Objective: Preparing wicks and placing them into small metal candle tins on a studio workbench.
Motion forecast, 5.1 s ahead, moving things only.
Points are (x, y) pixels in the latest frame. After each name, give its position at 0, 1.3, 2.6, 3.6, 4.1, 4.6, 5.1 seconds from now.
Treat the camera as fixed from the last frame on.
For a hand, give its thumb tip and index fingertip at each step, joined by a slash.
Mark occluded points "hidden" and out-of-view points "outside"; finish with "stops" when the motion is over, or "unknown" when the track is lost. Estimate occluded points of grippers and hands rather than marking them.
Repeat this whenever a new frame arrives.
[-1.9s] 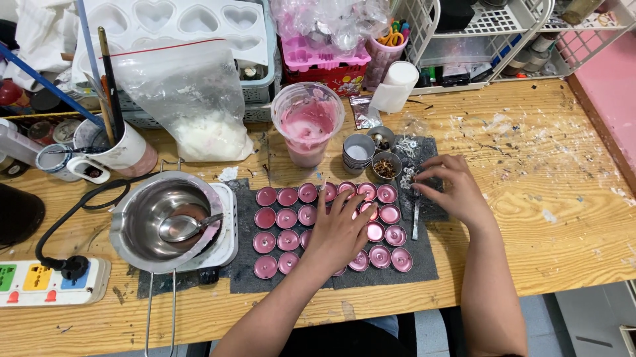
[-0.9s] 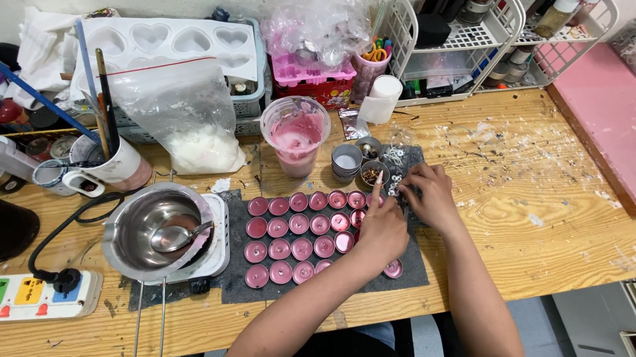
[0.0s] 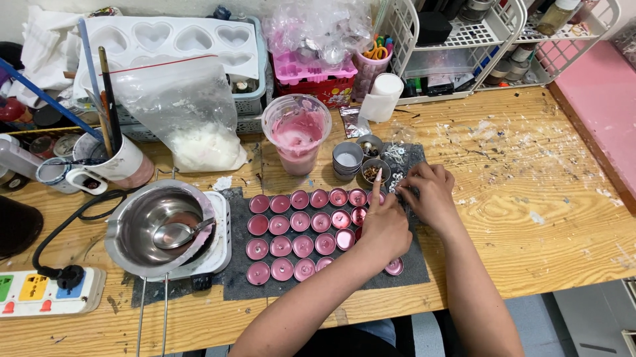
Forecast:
small white wick piece: (395, 189) (380, 211) (375, 215) (376, 216) (377, 220) hidden hidden
left hand: (403, 229)/(388, 214) (380, 222)/(378, 211) (361, 227)/(367, 212) (362, 228)/(372, 213) (366, 237)/(378, 221) (381, 240)/(390, 216) (394, 230)/(387, 224)
right hand: (399, 192)/(403, 187) (388, 215)/(385, 208) (381, 224)/(380, 215) (382, 221)/(381, 212) (405, 198)/(406, 188) (392, 197)/(393, 192) (397, 192)/(397, 188)

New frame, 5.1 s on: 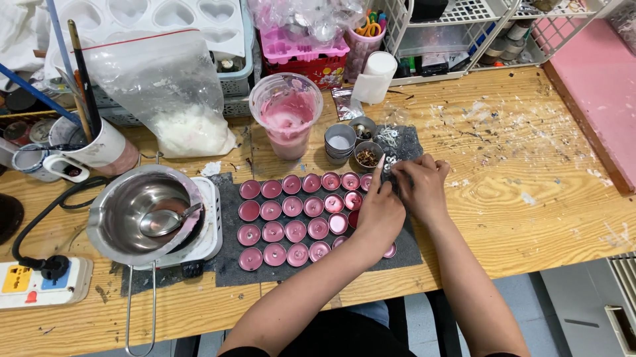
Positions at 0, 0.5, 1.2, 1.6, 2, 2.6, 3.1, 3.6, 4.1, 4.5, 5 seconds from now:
small white wick piece: (391, 171) (390, 181) (346, 216) (336, 222) (334, 220) (334, 219) (339, 213) hidden hidden hidden hidden
left hand: (391, 211)/(385, 206) (377, 208)/(380, 188) (345, 224)/(345, 215) (325, 227)/(330, 212) (324, 227)/(329, 219) (324, 228)/(328, 220) (325, 230)/(333, 215) (330, 235)/(339, 219) (333, 233)/(344, 213) (396, 230)/(398, 208) (397, 204)/(385, 194)
right hand: (395, 174)/(395, 169) (395, 188)/(395, 181) (353, 223)/(352, 214) (346, 228)/(344, 223) (342, 228)/(341, 224) (342, 226)/(342, 221) (348, 220)/(346, 210) (432, 148)/(432, 144) (397, 170)/(397, 158) (392, 172)/(394, 166) (395, 166)/(397, 163)

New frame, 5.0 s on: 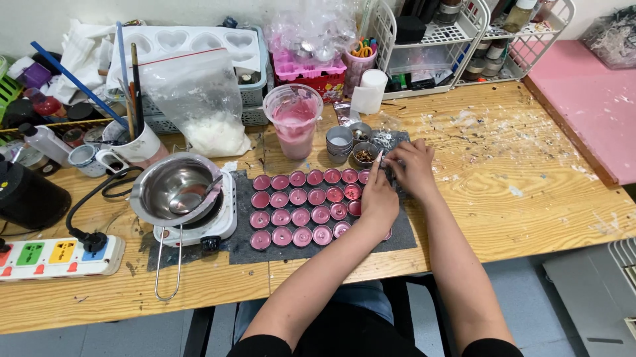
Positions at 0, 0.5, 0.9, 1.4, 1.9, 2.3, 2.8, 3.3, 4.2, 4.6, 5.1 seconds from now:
small white wick piece: (385, 161) (389, 161) (364, 190) (355, 203) (354, 204) (354, 203) (355, 204) hidden hidden hidden hidden
left hand: (390, 197)/(380, 190) (364, 196)/(369, 176) (340, 213)/(346, 197) (341, 214)/(347, 203) (341, 215)/(349, 203) (342, 215)/(349, 203) (342, 215)/(349, 204) (345, 216)/(354, 202) stops
right hand: (386, 163)/(388, 160) (390, 164)/(393, 161) (369, 194)/(368, 187) (362, 208)/(361, 201) (359, 209)/(357, 202) (359, 210)/(358, 202) (359, 210)/(359, 203) (382, 187)/(378, 184) (394, 175)/(390, 171) (389, 184)/(381, 179) (387, 188)/(375, 183)

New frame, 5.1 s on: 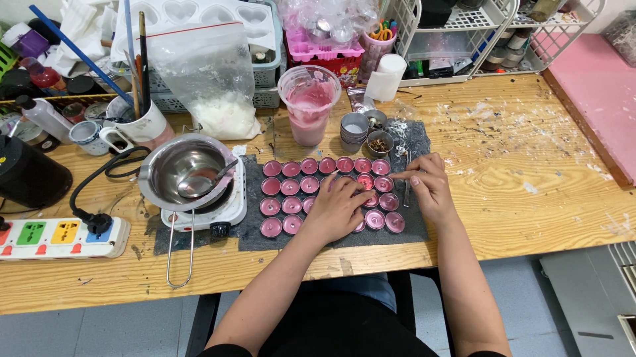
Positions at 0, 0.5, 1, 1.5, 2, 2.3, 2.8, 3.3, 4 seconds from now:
left hand: (360, 211)/(371, 193) (335, 220)/(339, 202) (322, 244)/(316, 221) (315, 247)/(311, 223) (323, 242)/(319, 215) (337, 231)/(337, 204) (335, 229)/(332, 204) (311, 234)/(307, 206) (306, 236)/(306, 213)
right hand: (408, 179)/(394, 174) (394, 203)/(386, 190) (360, 237)/(353, 220) (362, 236)/(355, 220) (380, 203)/(376, 186) (375, 202)/(371, 185) (373, 199)/(367, 181) (385, 205)/(374, 189) (405, 204)/(408, 186)

